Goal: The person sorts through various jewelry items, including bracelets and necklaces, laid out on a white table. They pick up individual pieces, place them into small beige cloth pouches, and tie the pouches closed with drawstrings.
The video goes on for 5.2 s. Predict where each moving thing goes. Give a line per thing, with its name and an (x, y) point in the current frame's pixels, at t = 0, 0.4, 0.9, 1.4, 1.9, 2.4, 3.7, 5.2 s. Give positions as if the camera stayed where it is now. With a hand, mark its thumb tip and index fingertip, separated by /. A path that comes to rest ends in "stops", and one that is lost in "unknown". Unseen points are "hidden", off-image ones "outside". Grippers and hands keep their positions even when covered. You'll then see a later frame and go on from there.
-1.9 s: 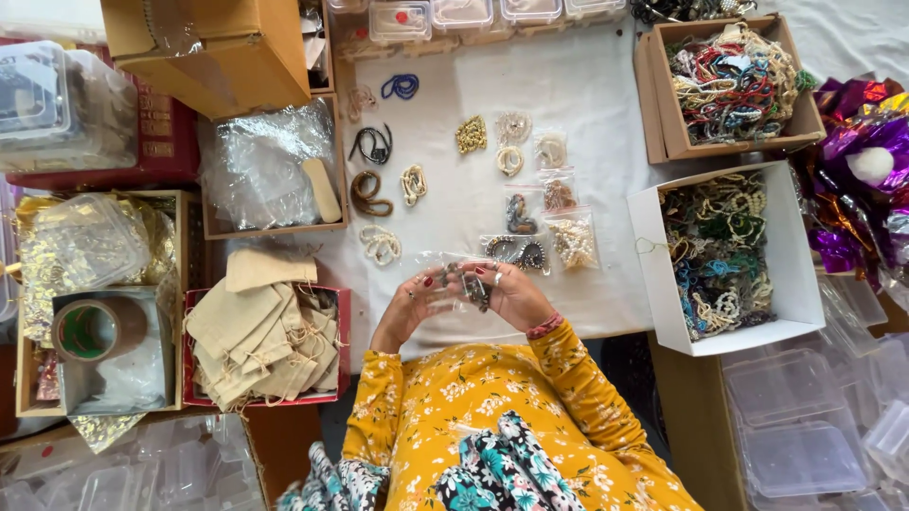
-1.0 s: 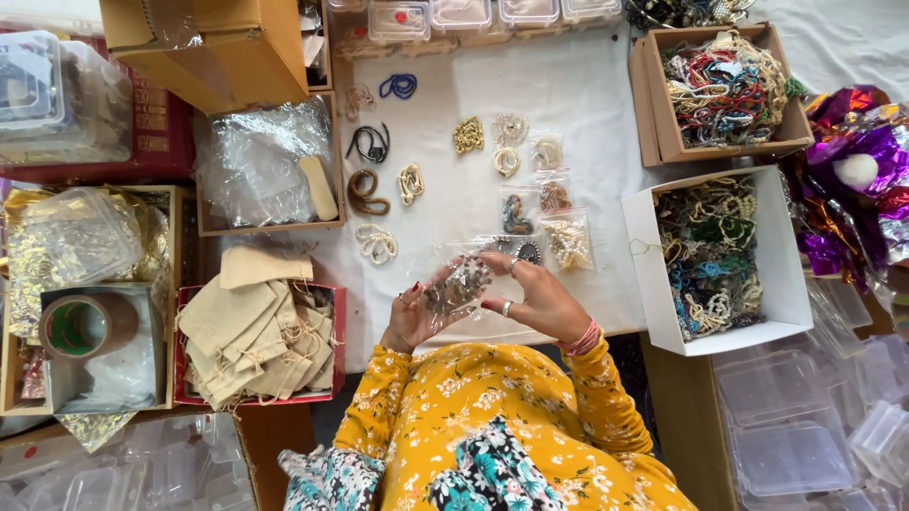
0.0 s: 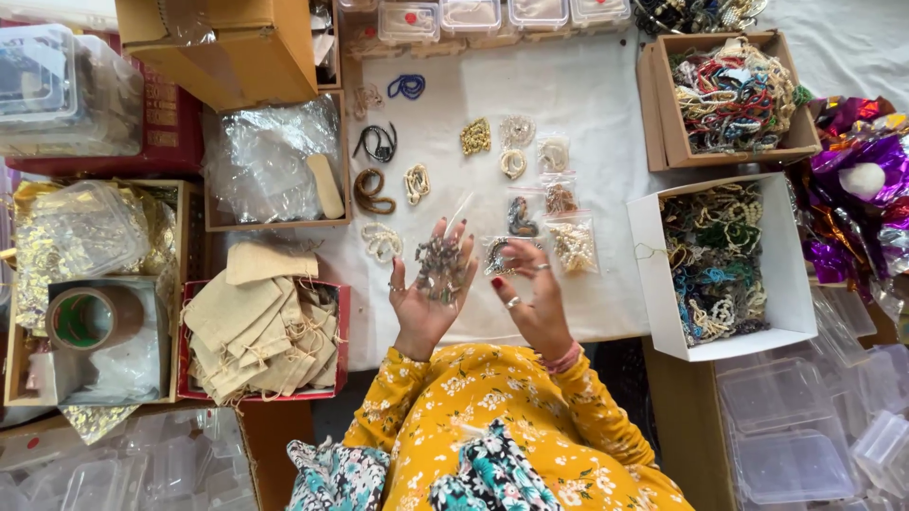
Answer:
clear bag of dark multicolored beads: (440, 264) (444, 269) (455, 276) (477, 277) (474, 280) (470, 276) (455, 279) (463, 298)
left hand: (394, 255)/(442, 220) (396, 263)/(441, 223) (412, 270)/(447, 230) (457, 280)/(460, 258) (450, 267)/(451, 274) (438, 255)/(444, 243) (430, 295)/(424, 265) (443, 310)/(447, 292)
right hand: (493, 279)/(508, 246) (479, 288)/(483, 284) (479, 297)/(485, 270) (506, 279)/(502, 256) (516, 257)/(493, 268) (514, 264)/(514, 259) (479, 294)/(474, 274) (479, 303)/(473, 290)

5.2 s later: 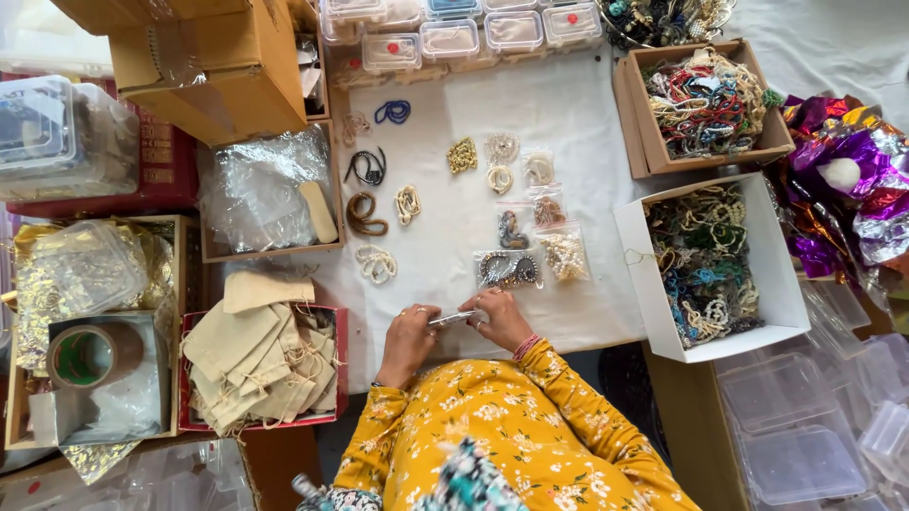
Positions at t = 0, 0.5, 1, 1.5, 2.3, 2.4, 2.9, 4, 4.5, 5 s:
clear bag of dark multicolored beads: (453, 317) (455, 300) (458, 228) (468, 218) stops
clear bag of shiny gunmetal beads: (507, 268) (507, 268) (507, 268) (507, 268) (507, 268) (507, 268) (507, 268) (500, 265) (537, 251) (566, 251)
clear bag of cream pearl beads: (564, 254) (564, 254) (564, 254) (564, 254) (564, 254) (564, 254) (555, 230) (567, 178) stops
small bag of copper-brown beads: (548, 210) (548, 210) (548, 210) (548, 210) (548, 210) (548, 210) (543, 198) (538, 148) stops
small bag of white beads: (538, 169) (538, 169) (538, 169) (538, 169) (538, 169) (538, 169) (536, 162) (527, 116) stops
left hand: (435, 330)/(437, 311) (433, 308)/(435, 301) (437, 238)/(439, 236) (466, 238)/(441, 203) (500, 283)/(483, 245) (499, 282)/(482, 244) (502, 286)/(485, 246) stops
right hand: (470, 320)/(463, 308) (484, 294)/(481, 284) (525, 285)/(520, 275) (592, 294)/(586, 290) (579, 287)/(580, 282) (567, 283)/(584, 264) (540, 247)/(541, 215) (502, 274)/(506, 234) (544, 269)/(540, 240) (559, 270)/(578, 241)

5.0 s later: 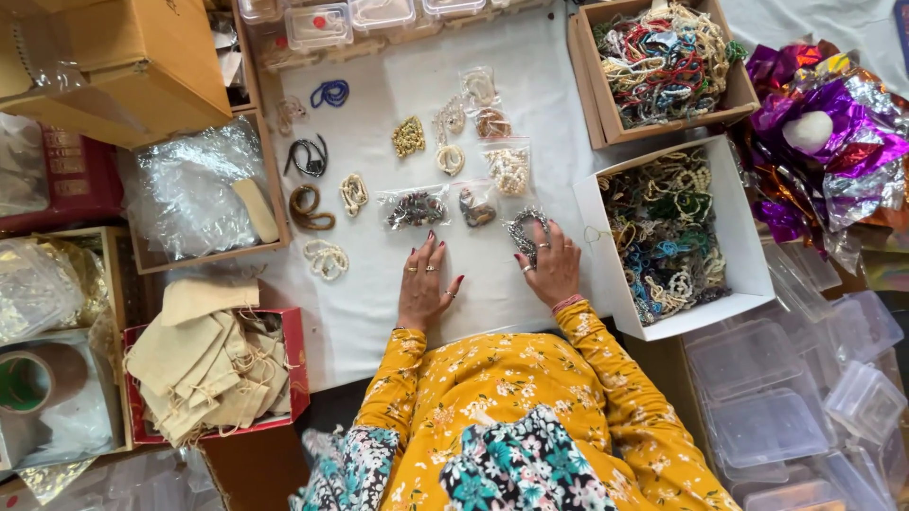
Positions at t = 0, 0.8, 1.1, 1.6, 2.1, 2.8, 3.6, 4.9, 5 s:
clear bag of dark multicolored beads: (416, 207) (416, 207) (416, 207) (416, 207) (407, 213) (496, 251) (494, 248) (494, 265) (494, 265)
beige drawstring cloth pouch: (207, 298) (207, 298) (207, 298) (207, 298) (207, 298) (207, 298) (207, 298) (242, 290) (230, 276)
left hand: (459, 277)/(439, 243) (455, 275)/(438, 243) (456, 276)/(439, 244) (456, 276)/(439, 245) (457, 275)/(427, 243) (463, 278)/(427, 245) (297, 304)/(275, 298) (236, 296)/(229, 294) (235, 284)/(227, 281)
right hand: (519, 255)/(537, 223) (455, 225)/(461, 184) (458, 218)/(464, 178) (466, 214)/(473, 179) (420, 226)/(408, 192) (484, 280)/(488, 240) (475, 287)/(474, 256) (447, 323)/(447, 294) (439, 327)/(438, 300)

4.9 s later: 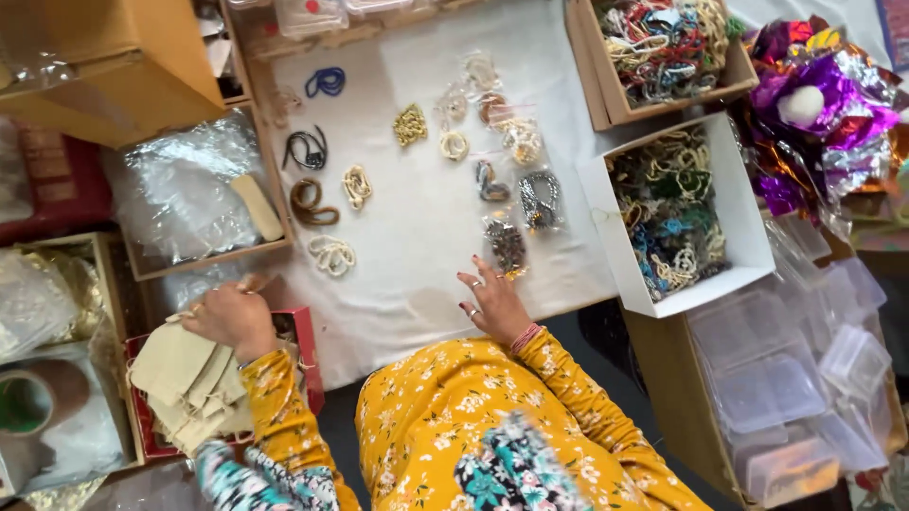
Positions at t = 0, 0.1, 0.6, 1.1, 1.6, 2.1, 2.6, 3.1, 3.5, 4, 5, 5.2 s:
clear bag of dark multicolored beads: (504, 244) (504, 244) (504, 244) (504, 244) (504, 244) (504, 244) (504, 244) (499, 237) (491, 243) (469, 262) stops
beige drawstring cloth pouch: (249, 285) (240, 270) (443, 248) (430, 267) (416, 274) (433, 271) (433, 285) (436, 264) (439, 272) (407, 268) stops
left hand: (244, 292)/(236, 291) (246, 279)/(237, 277) (455, 299)/(442, 268) (442, 291)/(436, 287) (419, 284)/(414, 292) (448, 299)/(437, 279) (451, 306)/(437, 247) (453, 278)/(428, 236) (453, 274)/(429, 255) (447, 262)/(446, 249) (460, 273)/(454, 272) (462, 275)/(450, 281)
right hand: (465, 303)/(464, 274) (459, 308)/(456, 281) (456, 274)/(443, 265) (442, 281)/(435, 287) (448, 288)/(446, 262) (436, 294)/(423, 280) (439, 305)/(427, 282) (496, 246)/(526, 221) (488, 246)/(504, 234) (477, 251)/(476, 250) (472, 262)/(467, 246) (472, 263)/(462, 248)

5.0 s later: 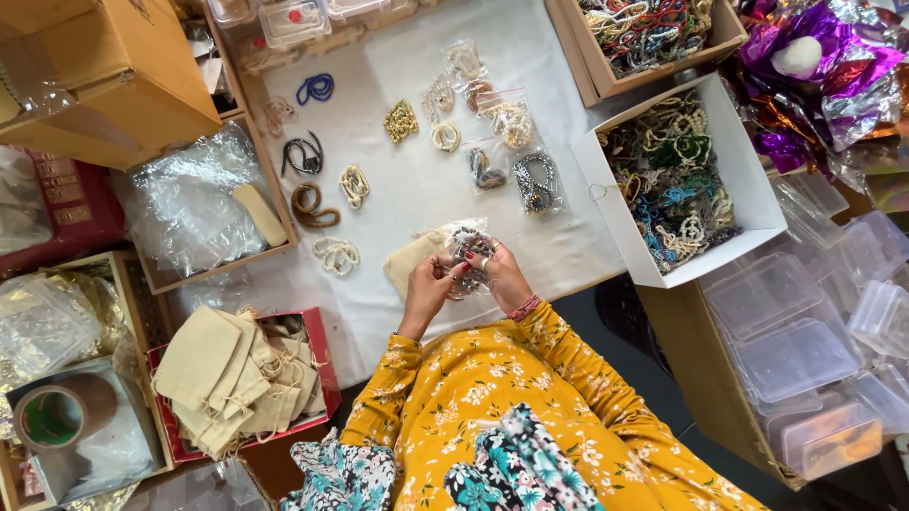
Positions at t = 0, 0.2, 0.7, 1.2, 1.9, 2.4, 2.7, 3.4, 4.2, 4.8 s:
clear bag of dark multicolored beads: (470, 258) (470, 259) (470, 261) (466, 258) (503, 250) (493, 251) (482, 254) (482, 279) (471, 266) (477, 253)
beige drawstring cloth pouch: (411, 264) (411, 264) (411, 264) (411, 264) (413, 264) (421, 261) (422, 261) (418, 257) (422, 237) (417, 245)
left hand: (464, 265)/(458, 266) (465, 267)/(454, 275) (465, 270)/(449, 278) (455, 265)/(450, 256) (456, 240)/(445, 251) (454, 244)/(448, 249) (453, 249)/(449, 252) (463, 251)/(457, 257) (455, 248)/(451, 248) (455, 241)/(451, 242)
right hand: (474, 253)/(469, 238) (475, 255)/(464, 240) (482, 248)/(468, 240) (479, 254)/(472, 241) (505, 241)/(499, 232) (490, 242)/(487, 232) (478, 251)/(474, 239) (469, 268)/(466, 268) (480, 261)/(471, 245) (474, 264)/(470, 244)

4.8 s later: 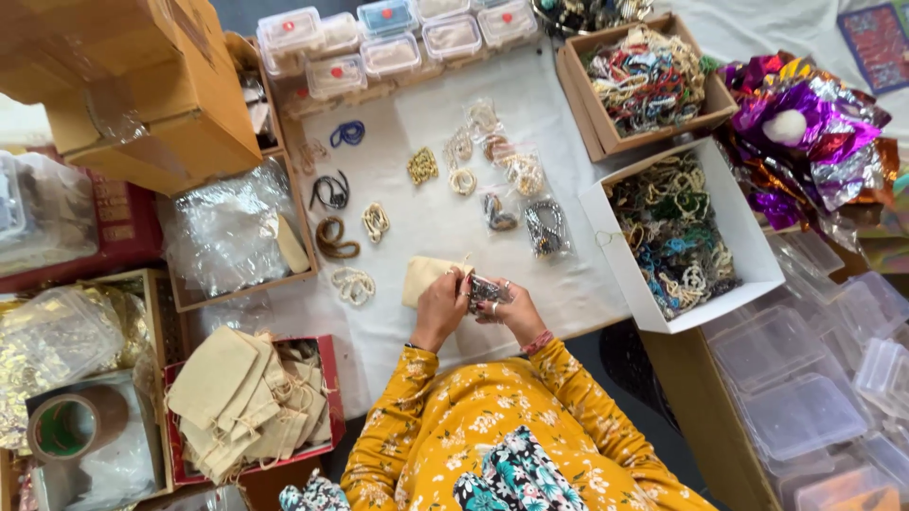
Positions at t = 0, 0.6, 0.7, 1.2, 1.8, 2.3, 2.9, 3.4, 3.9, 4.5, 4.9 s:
beige drawstring cloth pouch: (430, 281) (420, 277) (424, 270) (426, 268) (443, 270) (442, 275) (453, 267) (448, 278) (474, 314) (471, 335) (467, 342)
left hand: (466, 280)/(462, 281) (468, 279)/(464, 279) (471, 280)/(468, 281) (474, 282)/(468, 281) (479, 286)/(473, 284) (475, 288)/(467, 289) (476, 288)/(470, 286) (478, 292)/(471, 291) (482, 333)/(478, 299) (487, 333)/(489, 319) (480, 318)/(485, 317)
right hand: (483, 304)/(479, 284) (479, 297)/(470, 284) (480, 293)/(471, 280) (484, 284)/(473, 271) (481, 283)/(476, 274) (481, 294)/(475, 287) (485, 289)/(479, 279) (485, 294)/(475, 278) (494, 313)/(480, 305) (491, 317)/(480, 313) (488, 329)/(478, 323)

